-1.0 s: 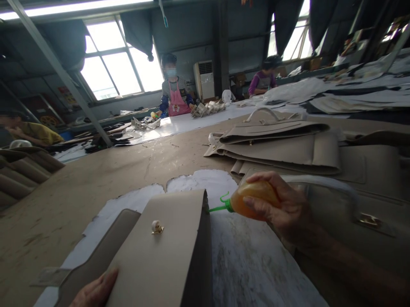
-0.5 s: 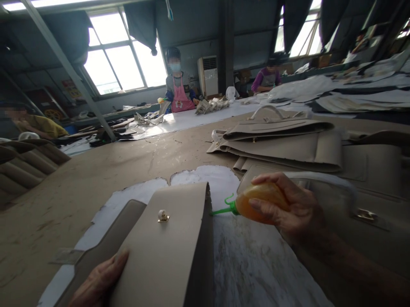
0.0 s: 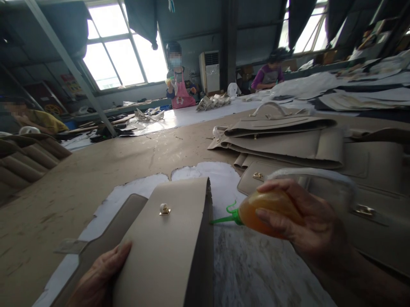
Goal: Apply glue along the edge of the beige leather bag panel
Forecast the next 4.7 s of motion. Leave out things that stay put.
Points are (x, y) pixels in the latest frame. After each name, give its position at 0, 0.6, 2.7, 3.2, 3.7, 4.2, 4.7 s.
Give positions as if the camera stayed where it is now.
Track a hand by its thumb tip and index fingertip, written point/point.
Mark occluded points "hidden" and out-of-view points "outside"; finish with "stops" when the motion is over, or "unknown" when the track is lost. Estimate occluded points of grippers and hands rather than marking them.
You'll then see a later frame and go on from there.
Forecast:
beige leather bag panel with gold clasp: (161, 237) (162, 245) (163, 251) (173, 235) (156, 217) (158, 201) hidden
amber glue bottle with green nozzle: (266, 213) (278, 240) hidden hidden (353, 273) (292, 211) (276, 212)
left hand: (136, 241)/(148, 241) (135, 243)/(143, 242) (145, 241)/(150, 242) (176, 189)/(176, 195) (129, 240)/(128, 230) (156, 222)/(154, 224) unknown
right hand: (261, 205)/(262, 193) (272, 229)/(271, 215) unknown

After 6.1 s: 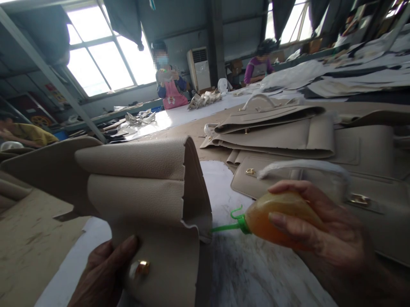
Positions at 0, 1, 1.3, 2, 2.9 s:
amber glue bottle with green nozzle: (277, 220) (265, 217) (270, 225) (279, 223) (271, 227)
right hand: (269, 210)/(272, 195) (261, 211)/(262, 195) (265, 217)/(268, 200) (269, 214)/(274, 198) (261, 216)/(263, 202)

